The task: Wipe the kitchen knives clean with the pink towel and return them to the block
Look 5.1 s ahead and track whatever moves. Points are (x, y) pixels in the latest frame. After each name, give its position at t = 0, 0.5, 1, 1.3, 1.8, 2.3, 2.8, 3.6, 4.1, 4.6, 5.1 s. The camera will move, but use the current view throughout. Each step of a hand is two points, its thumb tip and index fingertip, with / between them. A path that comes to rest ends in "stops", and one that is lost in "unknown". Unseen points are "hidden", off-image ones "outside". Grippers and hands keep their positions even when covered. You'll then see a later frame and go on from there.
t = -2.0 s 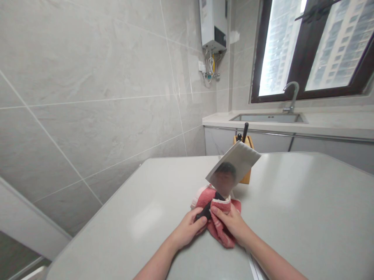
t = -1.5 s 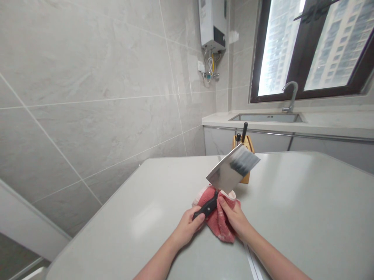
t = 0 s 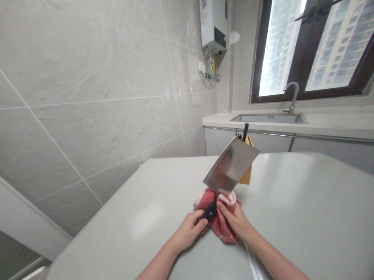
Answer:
cleaver with black handle: (228, 171) (223, 170) (227, 170) (229, 169) (222, 170) (222, 170) (231, 169) (200, 176) (183, 177) (161, 182) (162, 184)
left hand: (208, 220)/(207, 228) (209, 218)/(214, 222) (210, 220)/(210, 224) (207, 216)/(209, 223) (206, 214)/(206, 224) (211, 225)/(210, 223) (212, 223)/(209, 219) (203, 211)/(208, 204) (200, 209)/(204, 205) (186, 199)/(192, 198) (191, 202)/(195, 201)
right hand: (218, 201)/(214, 193) (208, 216)/(206, 204) (211, 210)/(209, 202) (213, 207)/(211, 201) (211, 212)/(207, 208) (211, 211)/(208, 204) (207, 217)/(206, 213) (202, 228)/(196, 211) (200, 237)/(194, 210) (200, 228)/(197, 219) (200, 235)/(197, 206)

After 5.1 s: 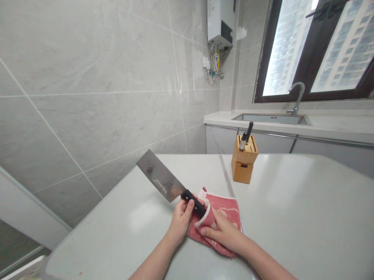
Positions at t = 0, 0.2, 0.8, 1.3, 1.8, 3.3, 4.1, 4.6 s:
cleaver with black handle: (164, 180) (171, 178) (172, 178) (173, 178) (181, 176) (227, 182) (228, 185) (229, 188)
pink towel: (217, 219) (218, 218) (216, 219) (217, 221) (217, 220) (222, 223) (221, 223) (227, 216)
left hand: (193, 199)/(197, 198) (200, 204)/(202, 203) (194, 199)/(199, 203) (196, 204)/(202, 201) (193, 201)/(199, 203) (209, 217)/(211, 218) (209, 216)/(211, 215) (207, 217)/(205, 215)
right hand: (201, 232)/(198, 203) (201, 228)/(199, 204) (201, 234)/(196, 212) (207, 213)/(201, 215) (215, 200)/(207, 207) (223, 196)/(214, 196) (215, 201)/(213, 205) (225, 192)/(223, 193)

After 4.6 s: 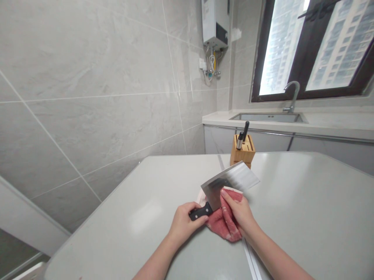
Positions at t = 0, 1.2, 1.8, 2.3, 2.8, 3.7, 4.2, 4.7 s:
cleaver with black handle: (226, 187) (223, 194) (223, 189) (217, 183) (219, 184) (231, 189) stops
pink towel: (225, 215) (241, 205) (243, 202) (233, 203) (229, 207) (219, 221) stops
left hand: (206, 217)/(204, 215) (204, 218)/(200, 217) (202, 214)/(199, 214) (199, 210)/(196, 209) (201, 211)/(197, 211) (207, 219)/(204, 215) stops
right hand: (223, 192)/(221, 193) (253, 180)/(251, 183) (262, 180)/(258, 185) (252, 180)/(242, 183) (239, 184)/(230, 186) (212, 203)/(212, 216) (212, 203)/(212, 209) (215, 200)/(212, 206)

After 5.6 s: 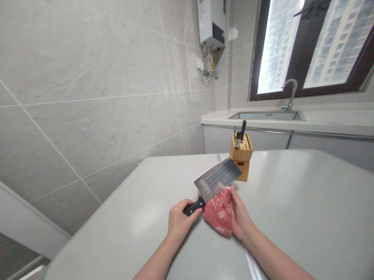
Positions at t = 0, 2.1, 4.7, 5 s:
cleaver with black handle: (215, 183) (228, 189) (294, 94) (294, 102)
pink towel: (220, 212) (218, 211) (237, 224) (238, 224)
left hand: (200, 209)/(197, 208) (207, 218)/(205, 211) unknown
right hand: (229, 188)/(217, 186) (214, 202)/(217, 202) (243, 189)/(238, 195) (243, 188)/(236, 193)

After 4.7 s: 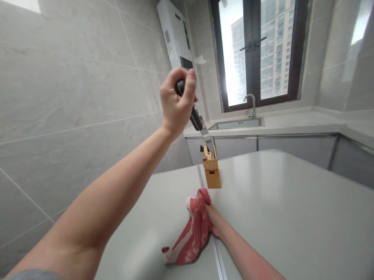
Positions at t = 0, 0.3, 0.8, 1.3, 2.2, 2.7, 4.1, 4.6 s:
cleaver with black handle: (200, 128) (208, 130) (212, 135) (214, 143) (214, 149) stops
pink towel: (192, 232) (193, 231) (194, 229) (193, 228) (192, 227) (182, 223) (166, 242) (179, 229)
left hand: (193, 72)/(193, 89) (218, 89)/(215, 100) (221, 97)/(217, 108) (223, 118)/(219, 125) (219, 144)/(214, 135) unknown

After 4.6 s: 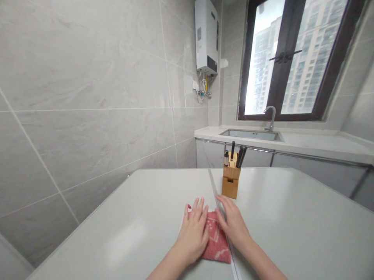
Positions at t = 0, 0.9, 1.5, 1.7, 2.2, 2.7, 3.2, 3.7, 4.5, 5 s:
cleaver with black handle: (242, 158) (242, 158) (242, 158) (242, 158) (242, 158) (242, 158) (242, 158) (209, 150) (119, 162) (115, 162)
pink towel: (211, 236) (208, 231) (186, 215) (161, 209) (114, 229) (110, 232) (111, 228) stops
wooden knife block with knives: (231, 178) (231, 178) (231, 178) (231, 178) (231, 178) (231, 178) (231, 178) (205, 164) (126, 179) (125, 179)
left hand: (204, 227)/(208, 206) (213, 260)/(215, 223) (179, 192)/(184, 189) (157, 193)/(160, 189) (114, 211)/(112, 202) (150, 204)/(147, 189) (248, 171)/(223, 160) (212, 160)/(200, 154) (127, 172)/(113, 169) (126, 179)/(100, 177)
right hand: (218, 211)/(216, 199) (217, 219)/(212, 209) (226, 207)/(222, 204) (227, 207)/(222, 204) (223, 210)/(220, 207) (224, 213)/(218, 210) (225, 220)/(219, 211) (224, 218)/(217, 215) (217, 220)/(211, 216) (217, 219)/(212, 215)

